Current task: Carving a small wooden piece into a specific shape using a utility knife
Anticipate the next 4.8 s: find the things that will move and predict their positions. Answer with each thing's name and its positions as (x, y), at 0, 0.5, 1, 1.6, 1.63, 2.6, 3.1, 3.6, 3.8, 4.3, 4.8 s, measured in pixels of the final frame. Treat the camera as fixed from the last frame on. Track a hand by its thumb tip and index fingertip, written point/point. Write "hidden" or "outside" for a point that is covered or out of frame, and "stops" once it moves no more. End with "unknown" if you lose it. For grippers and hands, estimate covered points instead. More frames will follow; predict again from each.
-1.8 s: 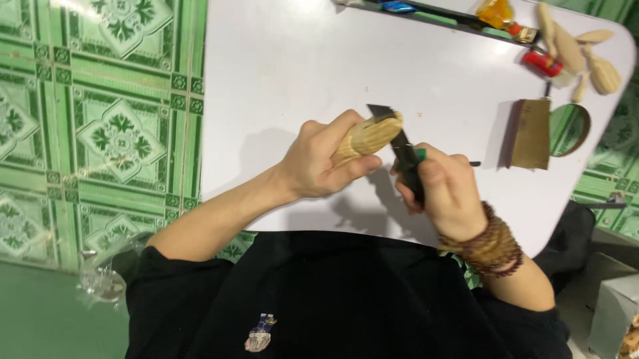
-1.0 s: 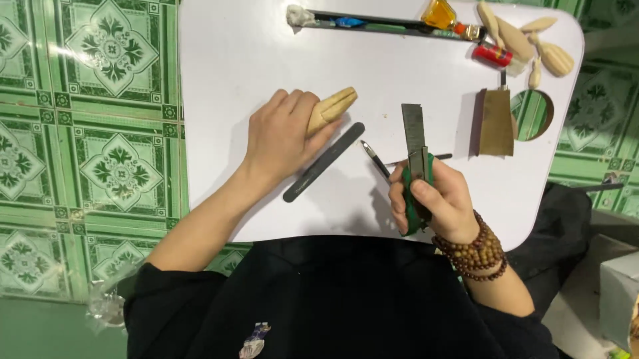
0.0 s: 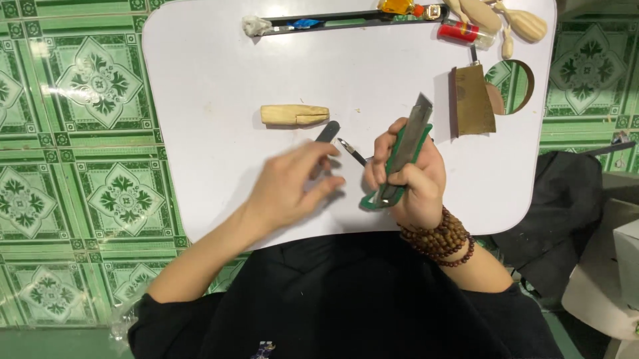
green utility knife: (401, 160) (325, 201) (314, 198) (363, 190) (365, 193) (348, 126) (356, 123) (344, 128) (369, 115) (370, 108) (371, 107)
long pale wooden block: hidden hidden hidden hidden hidden hidden hidden (620, 167) (538, 106) (441, 81) (442, 80)
left hand: (346, 187)/(340, 156) (320, 219)/(332, 219) (308, 224)/(315, 200) (345, 230)/(351, 184) (347, 232)/(353, 186) (342, 152)/(341, 113) (342, 151)/(345, 118) (332, 147)/(340, 121) (351, 129)/(363, 108) (360, 116)/(358, 105) (369, 111)/(381, 92)
right hand: (388, 178)/(393, 130) (333, 214)/(313, 185) (451, 144)/(462, 122) (493, 109)/(505, 85) (499, 111)/(509, 88) unknown

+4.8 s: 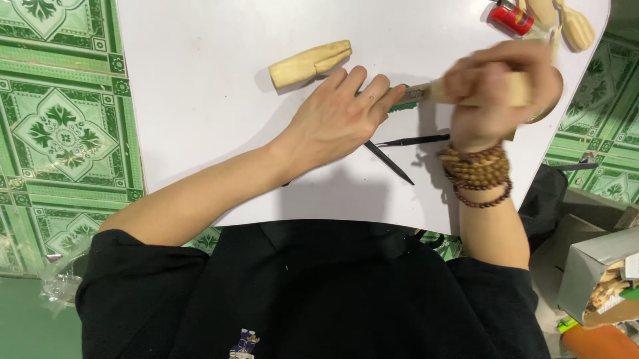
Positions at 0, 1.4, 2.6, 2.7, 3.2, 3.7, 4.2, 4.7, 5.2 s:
green utility knife: (384, 98) (386, 105) (386, 110) (389, 104) (386, 107) (379, 108) (393, 147) (393, 148) (371, 108)
long pale wooden block: (479, 90) (502, 93) (475, 104) (488, 101) (495, 107) (463, 104) (608, 200) (606, 225) hidden
left hand: (381, 103)/(400, 83) (372, 109)/(392, 88) (368, 111)/(392, 90) (370, 110)/(393, 89) (362, 110)/(389, 92) (376, 118)/(391, 95) (384, 172)/(401, 124) (368, 174)/(393, 128) (373, 123)/(369, 107)
right hand: (490, 65)/(472, 65) (525, 72)/(498, 69) (487, 84)/(466, 88) (490, 86)/(468, 87) (506, 89)/(480, 82) (483, 82)/(460, 83) outside/(631, 188) (601, 207)/(634, 197) outside

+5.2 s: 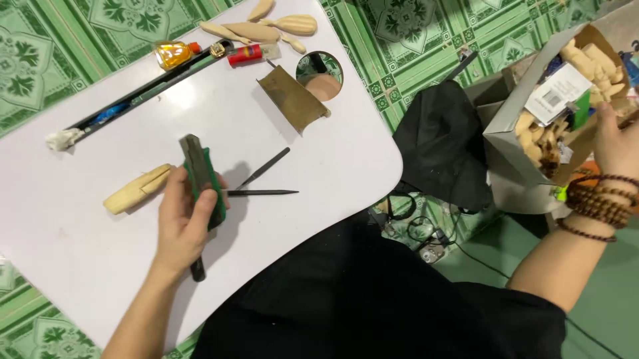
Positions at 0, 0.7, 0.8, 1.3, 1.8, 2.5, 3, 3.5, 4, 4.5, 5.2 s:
pale tapered wooden carving piece with grooves: (139, 189) (139, 189) (139, 189) (139, 189) (139, 189) (139, 189) (151, 181) (154, 178) (155, 177) (157, 178) (151, 177)
green utility knife: (203, 182) (182, 179) (182, 187) (211, 205) (234, 217) (266, 160) (238, 157) (235, 158) (243, 157) (249, 154) (266, 151)
left hand: (210, 191)/(205, 181) (135, 195)/(155, 158) (121, 195)/(152, 150) (188, 217)/(180, 171) (222, 236)/(207, 192) (177, 203)/(146, 176) (152, 185)/(151, 170) (155, 180)/(155, 164) (157, 179)/(159, 161) (157, 182)/(159, 162) (156, 184)/(152, 161)
right hand: (601, 97)/(617, 91) (221, 212)/(200, 185) (226, 215)/(209, 196) (238, 204)/(225, 209) (259, 224)/(235, 219) (280, 185)/(252, 166) (244, 167)/(221, 146) (237, 163)/(197, 160) (251, 162)/(207, 162) (255, 157)/(215, 160) (269, 159)/(235, 153)

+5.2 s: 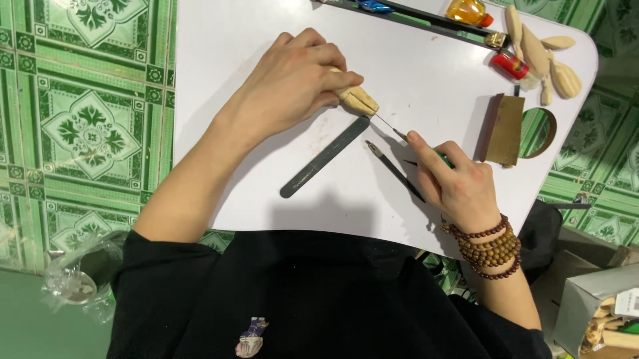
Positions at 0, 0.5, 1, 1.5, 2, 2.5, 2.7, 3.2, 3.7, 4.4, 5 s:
pale tapered wooden carving piece with grooves: (350, 93) (352, 73) (365, 79) (356, 88) (357, 96) (359, 95) (358, 94) (368, 100) (363, 101) stops
green utility knife: (437, 156) (440, 146) (408, 128) (433, 143) (426, 147) (420, 144) (423, 147) (448, 150) (428, 146) (428, 135) (438, 143)
left hand: (339, 99)/(358, 79) (341, 96)/(347, 56) (363, 98)/(355, 55) (350, 82)/(351, 79) (352, 87)/(356, 90) (351, 89)/(356, 83) (350, 95)/(356, 81) (347, 92)/(365, 87) (341, 94)/(364, 88) (342, 105)/(352, 87) (345, 110)/(357, 89)
right hand: (425, 161)/(415, 134) (438, 156)/(450, 117) (404, 142)/(423, 95) (423, 146)/(429, 117) (418, 149)/(418, 124) (416, 148)/(413, 124) (418, 155)/(418, 130) (446, 155)/(443, 135) (424, 151)/(422, 125) (426, 133)/(394, 108) (426, 148)/(406, 120)

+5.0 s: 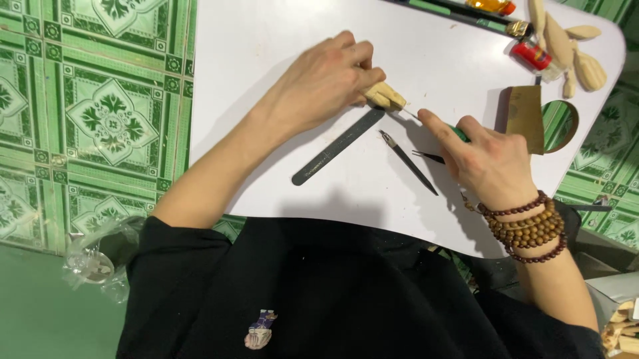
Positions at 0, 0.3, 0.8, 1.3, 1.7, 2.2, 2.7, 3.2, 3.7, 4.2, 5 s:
green utility knife: (455, 135) (458, 136) (446, 133) (450, 139) (446, 133) (446, 133) (437, 121) (443, 125) (454, 137) (440, 127) (439, 125)
left hand: (361, 99)/(375, 78) (360, 103)/(382, 67) (373, 349)/(343, 339) (373, 142)/(380, 110) (370, 105)/(382, 79) stops
right hand: (442, 140)/(424, 111) (447, 139)/(427, 109) (432, 140)/(437, 101) (442, 148)/(442, 109) (438, 136)/(445, 119) (438, 135)/(443, 118) (429, 119)/(437, 104) (439, 122)/(444, 111) (447, 135)/(447, 119) (432, 128)/(434, 109) (430, 126)/(439, 116)

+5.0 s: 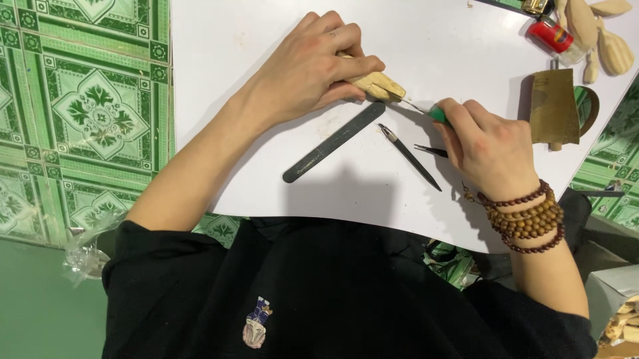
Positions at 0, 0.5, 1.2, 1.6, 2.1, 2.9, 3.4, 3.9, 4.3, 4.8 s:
pale tapered wooden carving piece with grooves: (371, 82) (370, 84) (369, 84) (369, 85) (370, 83) (347, 60) (348, 57) (343, 65) stops
green utility knife: (444, 118) (440, 115) (453, 128) (439, 118) (437, 119) (404, 106) (401, 104) (405, 99) (475, 73) (415, 113)
left hand: (368, 100)/(380, 66) (367, 102)/(379, 67) (364, 100)/(379, 66) (364, 101)/(379, 68) (365, 99)/(375, 68) (370, 98)/(346, 47) (369, 92)/(341, 46) (376, 83)/(331, 56) (380, 113)/(331, 52) (376, 117)/(338, 68)
right hand: (435, 119)/(445, 107) (431, 117)/(443, 106) (447, 127)/(455, 118) (430, 118)/(442, 108) (433, 118)/(445, 113) (383, 111)/(414, 98) (378, 104)/(416, 98) (384, 100)/(422, 91) (440, 71)/(473, 69) (390, 117)/(417, 101)

